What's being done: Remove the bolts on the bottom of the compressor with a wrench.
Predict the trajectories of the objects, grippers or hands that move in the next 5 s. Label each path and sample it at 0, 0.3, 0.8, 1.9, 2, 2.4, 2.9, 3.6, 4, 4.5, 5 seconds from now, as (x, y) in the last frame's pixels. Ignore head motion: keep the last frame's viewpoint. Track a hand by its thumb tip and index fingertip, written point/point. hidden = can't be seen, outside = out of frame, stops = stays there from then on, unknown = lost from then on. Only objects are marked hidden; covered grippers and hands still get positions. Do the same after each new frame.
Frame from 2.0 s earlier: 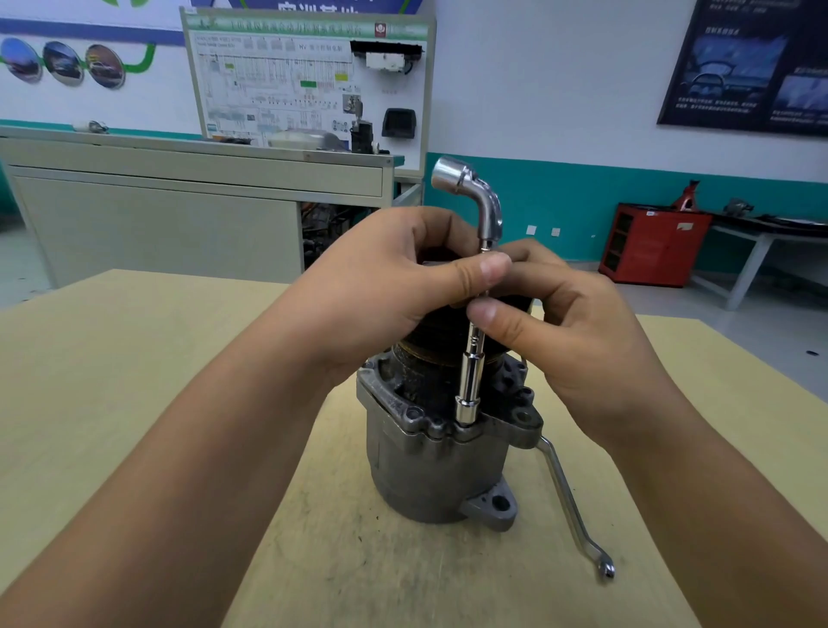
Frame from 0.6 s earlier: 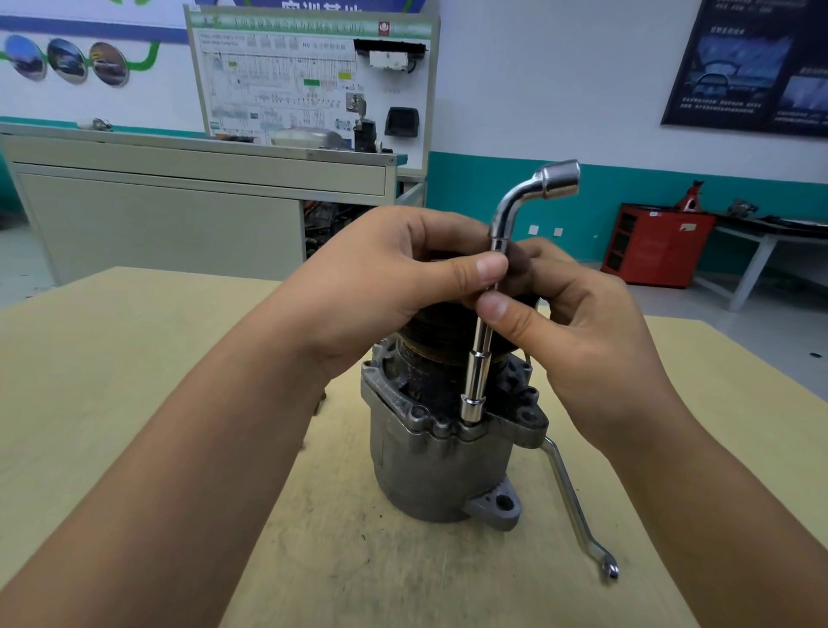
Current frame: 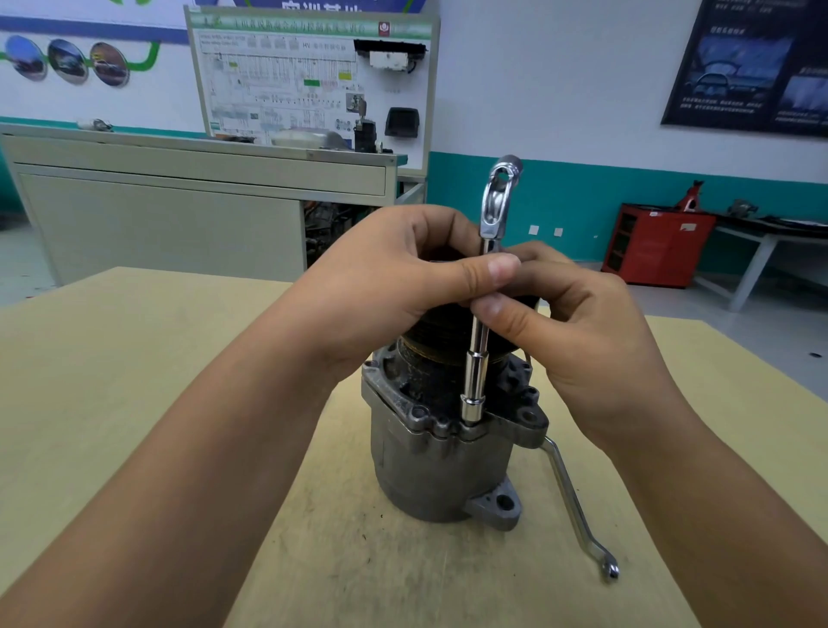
left hand: (516, 272)/(488, 282) (525, 279)/(496, 288) (524, 276)/(503, 280) (520, 272)/(503, 289) (526, 276)/(504, 289) (538, 283)/(496, 281) (509, 263)/(534, 253) (527, 275)/(497, 274) (509, 253)/(534, 249) (525, 256)/(514, 279) (511, 246)/(534, 249)
right hand: (471, 300)/(455, 288) (455, 314)/(459, 296) (454, 303)/(470, 302) (464, 305)/(469, 286) (459, 311)/(469, 290) (453, 304)/(467, 280) (477, 300)/(461, 289) (462, 312)/(480, 288) (479, 296)/(463, 285) (466, 303)/(477, 279) (479, 294)/(479, 294)

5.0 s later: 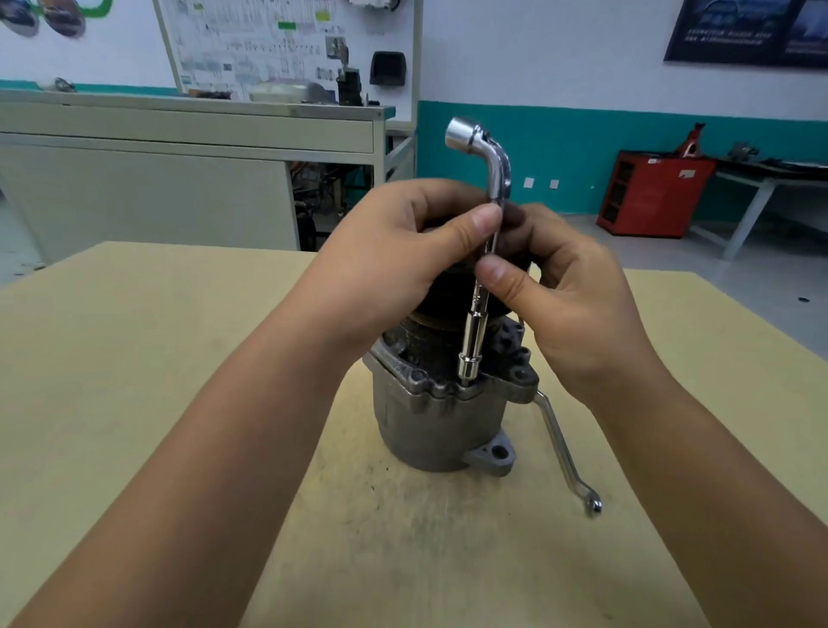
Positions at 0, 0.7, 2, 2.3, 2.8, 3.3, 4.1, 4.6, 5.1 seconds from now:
L-shaped chrome socket wrench: (486, 256) (490, 259) (491, 253) (490, 253) (486, 260) (486, 254) (481, 258) (491, 248) (541, 208)
left hand: (501, 215)/(523, 217) (524, 224)/(505, 230) (500, 220)/(526, 216) (507, 229)/(512, 230) (503, 218)/(531, 209) (529, 238)/(508, 232) (504, 231)/(511, 226) (553, 205)/(512, 196) (472, 370)/(467, 348)
right hand: (471, 263)/(471, 263) (458, 276)/(469, 254) (465, 268)/(455, 252) (471, 264)/(449, 249) (470, 265)/(456, 251) (461, 278)/(463, 252) (466, 261)/(468, 241) (472, 257)/(465, 236) (506, 217)/(509, 189)

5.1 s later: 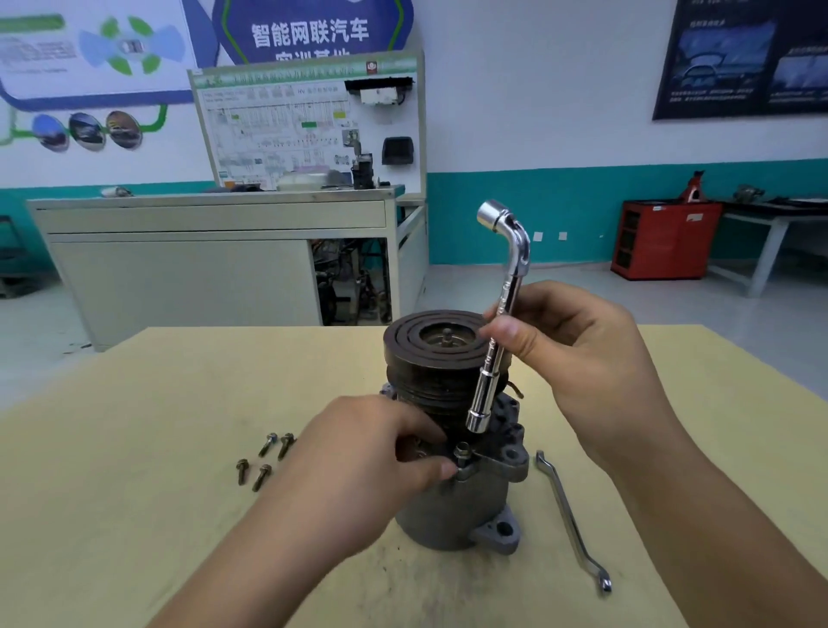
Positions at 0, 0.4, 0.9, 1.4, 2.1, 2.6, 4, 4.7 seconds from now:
L-shaped chrome socket wrench: (503, 317) (533, 305) (537, 307) (529, 315) (608, 372) (632, 533) hidden hidden
hex flange bolt: (462, 454) (461, 458) (462, 461) (281, 454) (266, 476) hidden (255, 496) (255, 496)
left hand: (464, 453)/(461, 431) (462, 431)/(470, 435) (462, 441)/(475, 453) (281, 439)/(278, 449) (283, 482)/(267, 490) (322, 437)/(325, 456) (365, 410)/(370, 387) (394, 423)/(389, 389)
right hand: (478, 323)/(475, 306) (502, 313)/(500, 285) (495, 309)/(506, 288) (507, 319)/(496, 292) (562, 333)/(579, 346) (611, 495)/(616, 498) (505, 433)/(505, 400) (530, 417)/(513, 407)

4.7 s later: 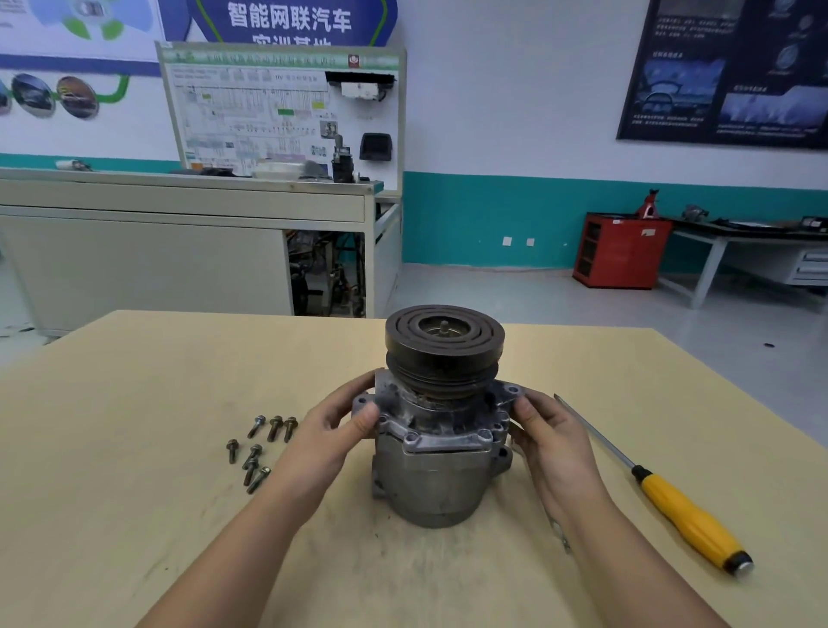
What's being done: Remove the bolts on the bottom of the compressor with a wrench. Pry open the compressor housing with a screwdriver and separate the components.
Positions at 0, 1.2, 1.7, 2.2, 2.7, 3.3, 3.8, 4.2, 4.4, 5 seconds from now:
yellow-handled screwdriver: (646, 479) (646, 479) (695, 524) hidden hidden hidden hidden hidden hidden hidden
compressor pulley and scroll assembly: (441, 373) (440, 378) (440, 378) (442, 389) (447, 390) (443, 389) (444, 388) stops
left hand: (394, 401)/(385, 372) (371, 392)/(381, 377) (371, 391)/(385, 378) (433, 378)/(373, 294) (480, 378)/(388, 288) (473, 399)/(362, 292) (475, 396)/(375, 292) (476, 393)/(382, 294) (477, 396)/(388, 296) (474, 397)/(395, 303)
right hand: (512, 399)/(497, 390) (559, 409)/(558, 407) (669, 498)/(696, 502) outside outside/(780, 614) outside outside outside outside outside

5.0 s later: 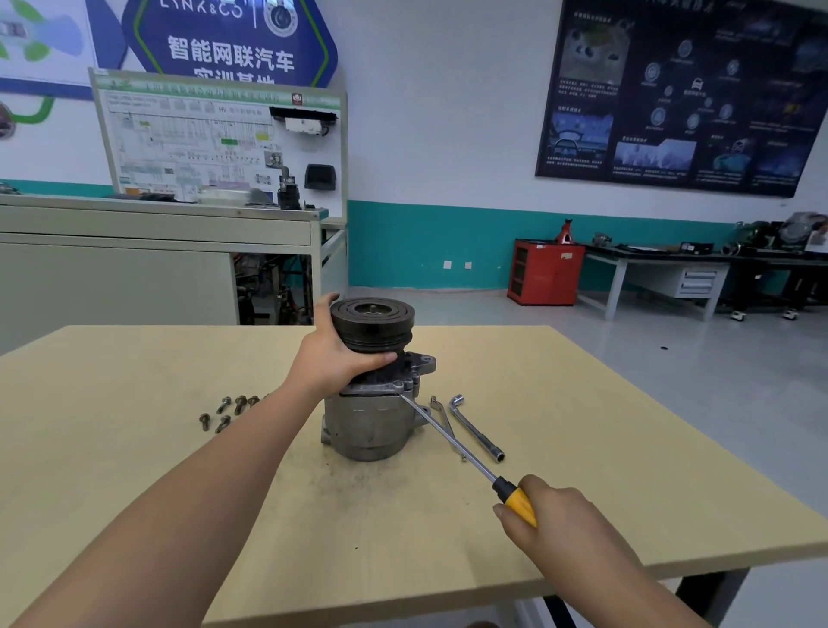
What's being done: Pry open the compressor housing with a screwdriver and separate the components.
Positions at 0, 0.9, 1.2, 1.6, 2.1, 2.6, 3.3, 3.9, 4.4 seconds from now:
yellow-handled screwdriver: (502, 488) (490, 457) (471, 452) (448, 470) (435, 507) (525, 484) (521, 448) (518, 465) (520, 468)
gray metal compressor housing: (370, 426) (371, 428) (371, 427) (372, 428) (373, 428) (372, 429) (373, 430) (370, 431) (374, 454)
right hand: (489, 491)/(523, 503) (494, 481)/(524, 477) (464, 472)/(499, 475) (436, 476)/(472, 492) (419, 519)/(463, 527) (507, 495)/(552, 512) (511, 466)/(539, 480) (504, 468)/(528, 473) (499, 455)/(527, 461)

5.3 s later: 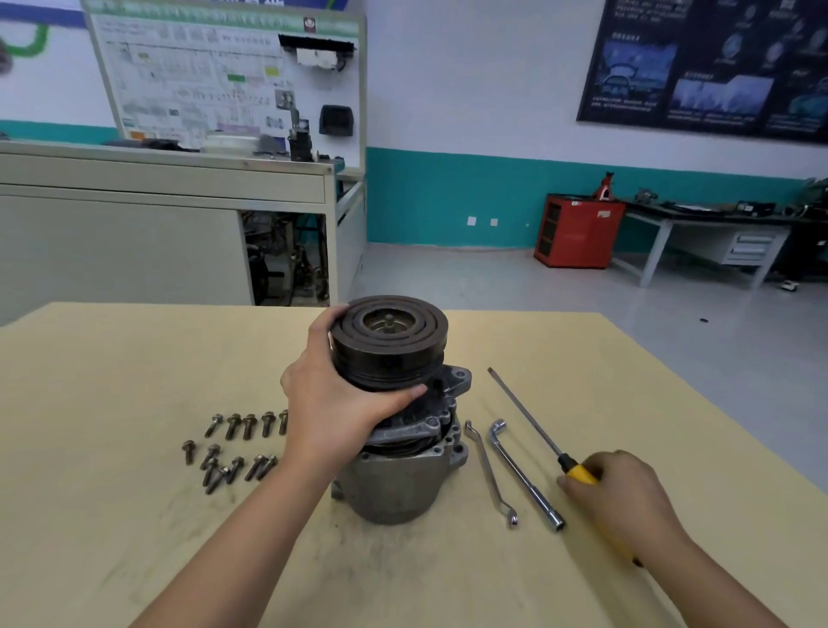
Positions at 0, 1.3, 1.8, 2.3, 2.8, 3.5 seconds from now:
yellow-handled screwdriver: (569, 465) (515, 397) (515, 397) (515, 397) (515, 397) hidden
compressor pulley and scroll assembly: (391, 368) (382, 326) (372, 279) (378, 346) (374, 348) (372, 351)
left hand: (432, 396)/(359, 303) (427, 359)/(342, 244) (389, 239)/(343, 220) (381, 315)/(367, 347) (366, 313)/(362, 358) (341, 325)/(347, 376)
right hand: (562, 471)/(576, 481) (410, 381)/(398, 297) (373, 252)/(387, 260) (395, 321)/(400, 330) (398, 334)/(399, 350) (400, 328)/(407, 354)

